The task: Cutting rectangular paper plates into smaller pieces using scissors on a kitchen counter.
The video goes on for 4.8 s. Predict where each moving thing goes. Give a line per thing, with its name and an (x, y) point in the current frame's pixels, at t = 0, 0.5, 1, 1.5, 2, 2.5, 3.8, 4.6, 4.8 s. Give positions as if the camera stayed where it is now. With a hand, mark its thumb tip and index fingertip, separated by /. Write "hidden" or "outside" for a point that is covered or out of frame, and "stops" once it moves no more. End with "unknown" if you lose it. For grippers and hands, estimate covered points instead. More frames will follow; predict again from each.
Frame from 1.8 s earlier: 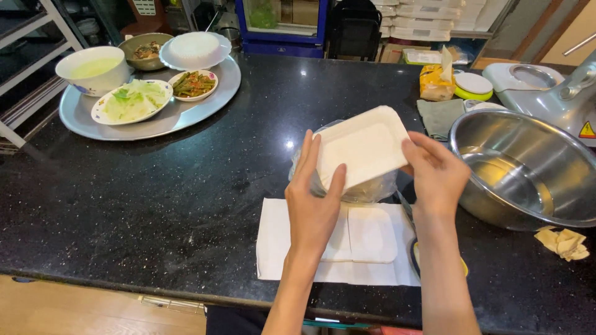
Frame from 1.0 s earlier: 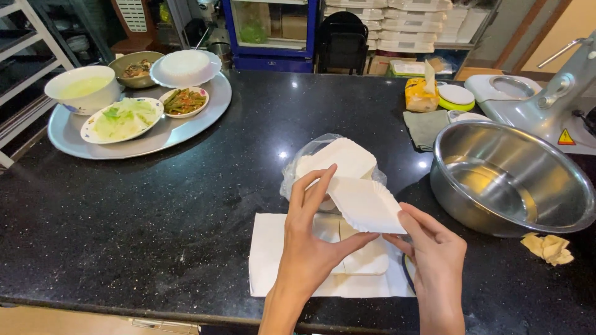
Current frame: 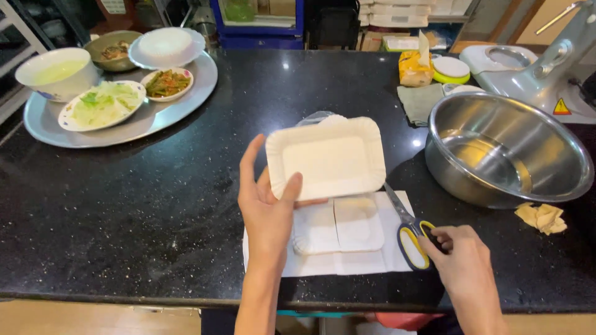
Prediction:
scissors with blue and yellow handles: (410, 226) (431, 212) (373, 236) (355, 211) (353, 211) (356, 210) (353, 211) stops
white rectangular paper plate: (326, 160) (321, 155) (334, 97) (357, 131) (350, 141) (352, 142) (350, 145) (346, 145) (343, 146)
left hand: (300, 178)/(261, 136) (296, 175)/(294, 152) (315, 122)/(309, 102) (331, 147)/(328, 129) (325, 154)/(322, 135) (328, 156)/(326, 138) (327, 158)/(326, 148) (324, 160)/(320, 138) (328, 166)/(287, 114)
right hand: (420, 240)/(431, 236) (435, 231)/(451, 228) (363, 249)/(354, 241) (347, 220)/(338, 221) (344, 220)/(340, 219) (347, 217)/(342, 218) (341, 216)/(343, 229) (339, 217)/(347, 235) (337, 218)/(346, 235)

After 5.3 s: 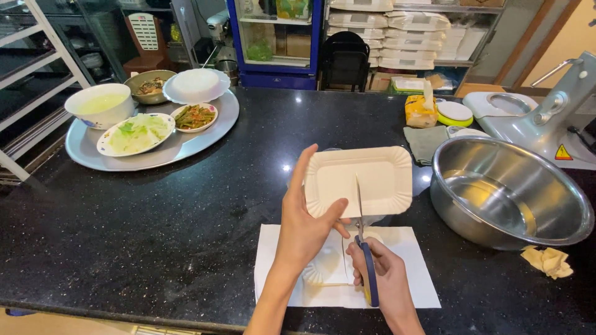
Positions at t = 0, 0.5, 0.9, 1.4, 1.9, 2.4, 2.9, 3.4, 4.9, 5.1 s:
scissors with blue and yellow handles: (363, 240) (367, 237) (366, 239) (370, 240) (376, 242) (370, 258) (446, 245) (430, 270) (399, 228) (397, 233)
white rectangular paper plate: (358, 181) (363, 190) (362, 193) (367, 199) (370, 203) (343, 222) (323, 255) stops
white paper plate half: hidden hidden hidden hidden hidden (390, 225) (390, 225) (398, 245) (366, 253) (364, 252)
left hand: (344, 201)/(319, 147) (348, 209)/(326, 152) (344, 213)/(322, 157) (348, 219)/(326, 161) (352, 225)/(332, 164) (349, 240)/(328, 181) (332, 263)/(306, 216) (339, 284)/(311, 227) stops
right hand: (351, 243)/(348, 257) (353, 235)/(343, 237) (351, 239)/(344, 243) (353, 240)/(348, 252) (360, 243)/(355, 253) (352, 255)/(355, 289) (426, 244)/(424, 263) (412, 283)/(430, 273) (381, 232)/(389, 234) (380, 236)/(388, 241)

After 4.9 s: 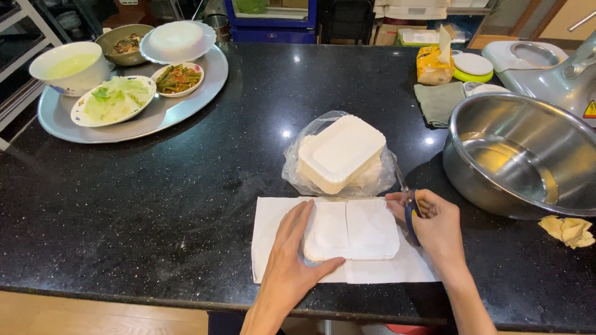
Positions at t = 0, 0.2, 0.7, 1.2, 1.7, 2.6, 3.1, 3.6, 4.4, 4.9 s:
scissors with blue and yellow handles: (409, 200) (407, 206) (401, 207) (402, 207) (409, 204) (408, 201) (407, 201) (407, 202) (406, 185) (446, 187)
white rectangular paper plate: (343, 147) (343, 147) (343, 147) (343, 147) (343, 147) (345, 144) (347, 144) (343, 151) (341, 138) (353, 159)
left hand: (340, 260)/(312, 202) (340, 260)/(311, 202) (340, 261)/(312, 201) (338, 261)/(310, 201) (324, 178)/(293, 144) (353, 166)/(321, 134) (352, 163)/(324, 139) (344, 181)/(313, 146) (343, 165)/(312, 130) (336, 201)/(332, 136)
right hand: (389, 205)/(397, 206) (388, 209)/(396, 214) (392, 215)/(406, 219) (388, 213)/(403, 217) (384, 206)/(394, 202) (385, 206)/(395, 200) (385, 206)/(394, 201) (386, 208)/(394, 202) (385, 185)/(389, 185) (421, 175)/(413, 187)

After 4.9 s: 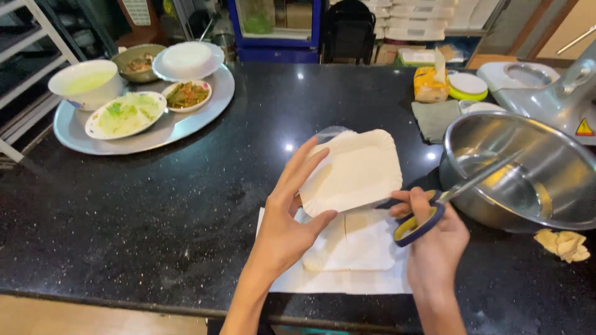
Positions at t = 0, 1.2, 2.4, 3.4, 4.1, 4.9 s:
scissors with blue and yellow handles: (440, 201) (363, 236) (363, 236) (363, 236) (365, 238) (370, 231)
white rectangular paper plate: (350, 173) (358, 154) (366, 176) (366, 174) (364, 175) (370, 192)
left hand: (334, 213)/(329, 152) (320, 162)/(312, 139) (325, 177)/(322, 157) (324, 176)/(318, 154) (348, 195)/(320, 138) (351, 214)/(319, 151)
right hand: (415, 189)/(408, 201) (346, 240)/(340, 241) (347, 239)/(342, 245) (347, 236)/(347, 254) (349, 236)/(349, 258) (349, 230)/(351, 249)

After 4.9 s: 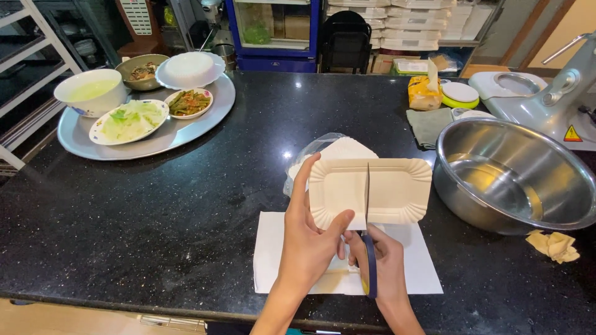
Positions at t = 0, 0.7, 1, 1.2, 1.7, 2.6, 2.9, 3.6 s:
scissors with blue and yellow handles: (368, 233) (370, 241) (369, 247) (366, 255) (449, 226) (411, 218) stops
white rectangular paper plate: (367, 193) (364, 203) (361, 214) (339, 224) (305, 240) (320, 239) stops
white paper plate half: hidden hidden hidden (388, 220) (373, 234) (368, 241) stops
left hand: (349, 214)/(318, 154) (350, 227)/(322, 163) (350, 237)/(321, 175) (347, 244)/(320, 183) (312, 248)/(280, 208) (335, 266)/(305, 227) (342, 271)/(309, 231) (340, 270)/(313, 231)
right hand: (348, 231)/(350, 250) (348, 242)/(355, 261) (350, 254)/(355, 269) (344, 258)/(345, 274) (430, 222)/(423, 248) (392, 218)/(388, 219) stops

